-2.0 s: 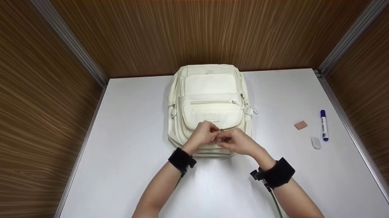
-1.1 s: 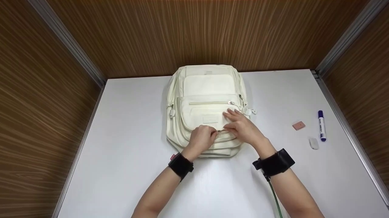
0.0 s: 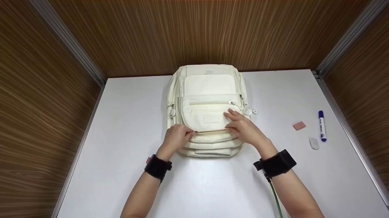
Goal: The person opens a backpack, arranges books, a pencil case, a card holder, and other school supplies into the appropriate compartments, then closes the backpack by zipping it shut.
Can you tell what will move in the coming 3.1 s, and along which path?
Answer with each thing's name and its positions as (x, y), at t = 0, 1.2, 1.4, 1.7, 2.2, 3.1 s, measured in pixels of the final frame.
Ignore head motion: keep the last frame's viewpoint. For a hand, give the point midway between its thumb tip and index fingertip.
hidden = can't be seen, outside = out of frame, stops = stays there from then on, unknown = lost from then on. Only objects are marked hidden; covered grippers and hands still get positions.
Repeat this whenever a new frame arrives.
left hand: (199, 132) (192, 128) (188, 126) (185, 121) (181, 111) (179, 102)
right hand: (230, 128) (217, 129) stops

